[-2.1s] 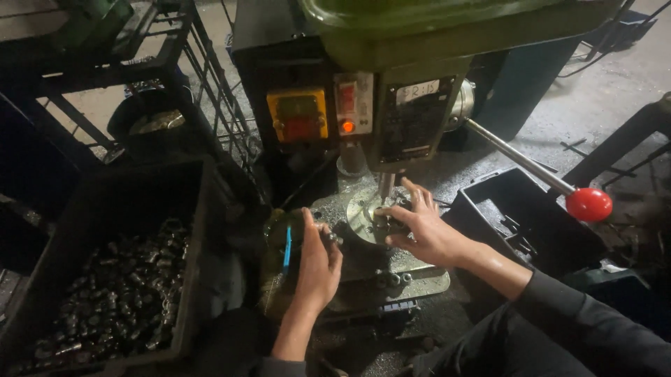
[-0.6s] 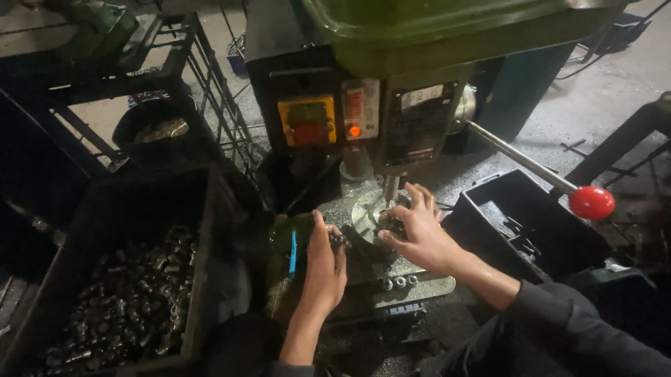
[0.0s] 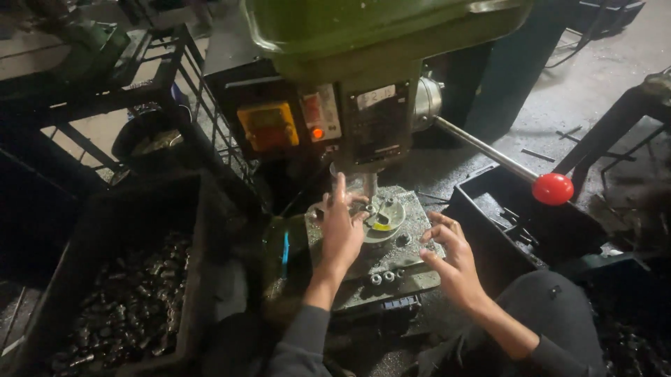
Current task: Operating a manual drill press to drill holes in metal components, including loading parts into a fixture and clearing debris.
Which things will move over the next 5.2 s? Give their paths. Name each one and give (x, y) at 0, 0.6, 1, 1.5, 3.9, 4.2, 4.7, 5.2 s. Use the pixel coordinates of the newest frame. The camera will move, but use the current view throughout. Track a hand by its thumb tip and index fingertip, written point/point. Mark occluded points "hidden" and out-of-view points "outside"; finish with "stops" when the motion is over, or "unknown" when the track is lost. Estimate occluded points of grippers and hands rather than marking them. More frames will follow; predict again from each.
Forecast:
blue toothbrush: (285, 249) (285, 249) (285, 249) (285, 242) (357, 225) (362, 227) (288, 227) (274, 236)
drill press feed handle with red knob: (488, 151) (488, 151) (488, 151) (488, 151) (477, 148) (466, 114) (468, 162) (459, 166)
left hand: (363, 213)/(339, 174) (367, 210)/(360, 176) (365, 208)/(361, 178) (288, 252)/(259, 239) (351, 257)/(354, 234) (355, 258)/(357, 232) (293, 274)/(283, 238) (274, 266)/(263, 246)
right hand: (418, 252)/(421, 242) (420, 246)/(417, 235) (413, 250)/(402, 237) (419, 254)/(404, 241) (636, 67)/(660, 14) (557, 195)/(568, 160) (473, 242)/(495, 231) (461, 244)/(474, 228)

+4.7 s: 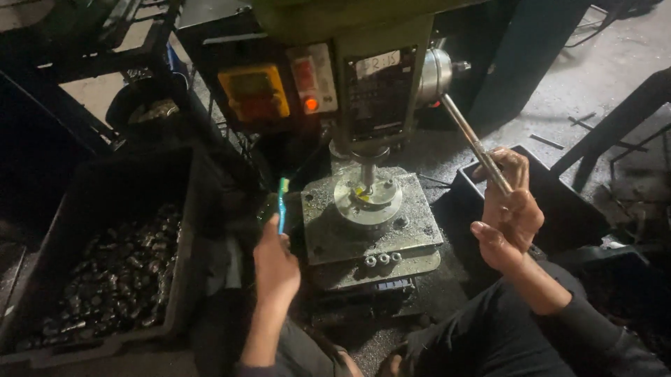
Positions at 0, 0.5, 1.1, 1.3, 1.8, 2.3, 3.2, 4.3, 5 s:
blue toothbrush: (282, 206) (268, 216) (278, 220) (277, 221) (273, 223) (269, 229) stops
drill press feed handle with red knob: (477, 147) (468, 147) (499, 133) stops
small dark metal component: hidden hidden hidden hidden hidden hidden hidden (252, 274) (294, 257)
left hand: (286, 255)/(277, 217) (267, 245)/(257, 224) (276, 251)/(262, 221) (284, 252)/(262, 223) (276, 234)/(244, 222) (263, 232)/(236, 213) (140, 291)/(143, 299) (239, 258)/(244, 246) (310, 248)/(298, 236)
right hand: (475, 233)/(499, 223) (462, 233)/(477, 218) (438, 251)/(442, 229) (426, 258)/(416, 234) (416, 261)/(398, 258) (414, 262)/(395, 265) (413, 270)/(392, 262) (400, 271)/(404, 241) (368, 237)/(377, 189)

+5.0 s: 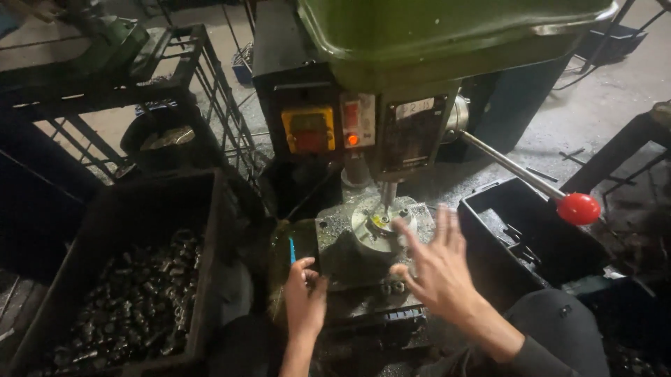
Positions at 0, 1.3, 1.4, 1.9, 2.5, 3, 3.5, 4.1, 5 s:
small dark metal component: (311, 282) (316, 278) (317, 278) (316, 280) (311, 275) (302, 273) (320, 267) hidden hidden
left hand: (328, 273)/(315, 260) (324, 277)/(321, 263) (324, 279)/(322, 264) (324, 279)/(327, 268) (319, 270)/(316, 263) (302, 280)/(302, 254) (311, 277)/(326, 251) (354, 240)/(372, 204) (384, 230)/(379, 226)
right hand: (389, 262)/(396, 216) (419, 240)/(386, 218) (422, 247)/(386, 223) (424, 239)/(427, 208) (375, 299)/(367, 244) (347, 284)/(342, 235) (382, 284)/(374, 274) (407, 298)/(425, 259) (427, 292)/(430, 274)

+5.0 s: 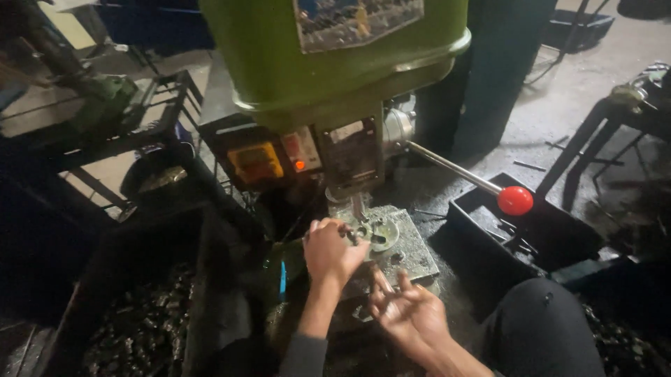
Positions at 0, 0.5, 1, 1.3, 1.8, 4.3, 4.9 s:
small dark metal component: hidden hidden (282, 292) (286, 294) (290, 292) (294, 282) (295, 292)
left hand: (356, 240)/(353, 237) (575, 328)/(560, 292) (291, 293)/(285, 277) (294, 292)/(285, 278) (297, 288)/(295, 279) (305, 280)/(284, 263) (307, 285)/(291, 271)
right hand: (403, 294)/(404, 276) (455, 339)/(447, 321) (332, 276)/(349, 227) (317, 284)/(315, 222) (459, 221)/(464, 219) unknown

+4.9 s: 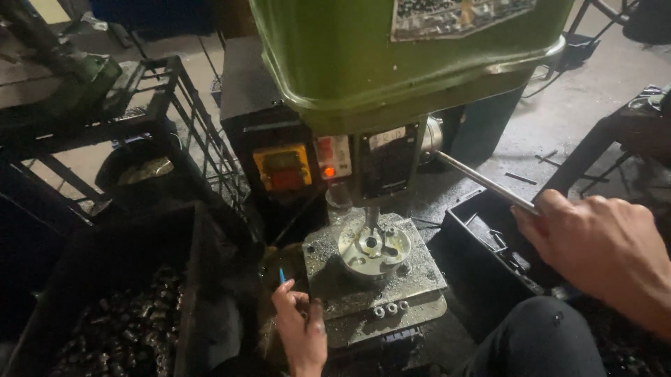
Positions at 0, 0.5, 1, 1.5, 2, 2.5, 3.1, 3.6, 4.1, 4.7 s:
small dark metal component: (302, 307) (307, 306) (310, 300) (307, 298) (318, 303) (325, 303) (324, 300) (354, 255) (369, 240) (372, 241)
left hand: (316, 300)/(297, 283) (320, 300)/(301, 281) (323, 295)/(312, 278) (322, 294)/(310, 276) (316, 312)/(319, 280) (320, 301)/(321, 286) (319, 304)/(321, 280) (372, 250)/(345, 229) (368, 243)/(356, 220) (365, 244)/(368, 209)
right hand: (516, 217)/(559, 228) (496, 233)/(481, 186) (416, 137)/(412, 130) (416, 152)/(413, 144) (377, 270)/(380, 245) (378, 271)/(376, 242) (369, 271)/(368, 242) (428, 312)/(437, 294) (447, 335)/(445, 329) (445, 307)/(444, 303)

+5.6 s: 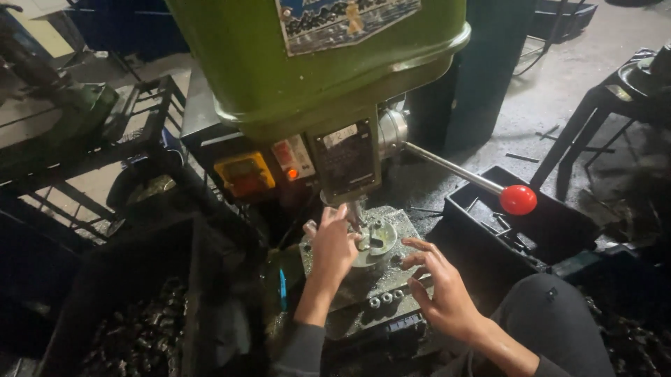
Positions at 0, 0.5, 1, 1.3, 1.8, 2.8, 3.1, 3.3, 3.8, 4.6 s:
small dark metal component: (356, 239) (359, 244) (355, 236) (355, 235) (330, 241) (324, 259) (316, 257) stops
left hand: (350, 237)/(355, 226) (349, 238)/(348, 210) (347, 233)/(349, 208) (359, 239)/(350, 214) (340, 242)/(323, 214) (336, 263)/(302, 218) (326, 256)/(290, 217) (322, 254)/(285, 215) stops
right hand: (413, 282)/(404, 271) (410, 304)/(400, 299) (395, 304)/(404, 273) (383, 291)/(393, 265) (398, 294)/(396, 283) (354, 266)/(361, 240) (358, 261)/(367, 245) (368, 266)/(361, 237) (377, 264)/(359, 234) (377, 268)/(358, 229)

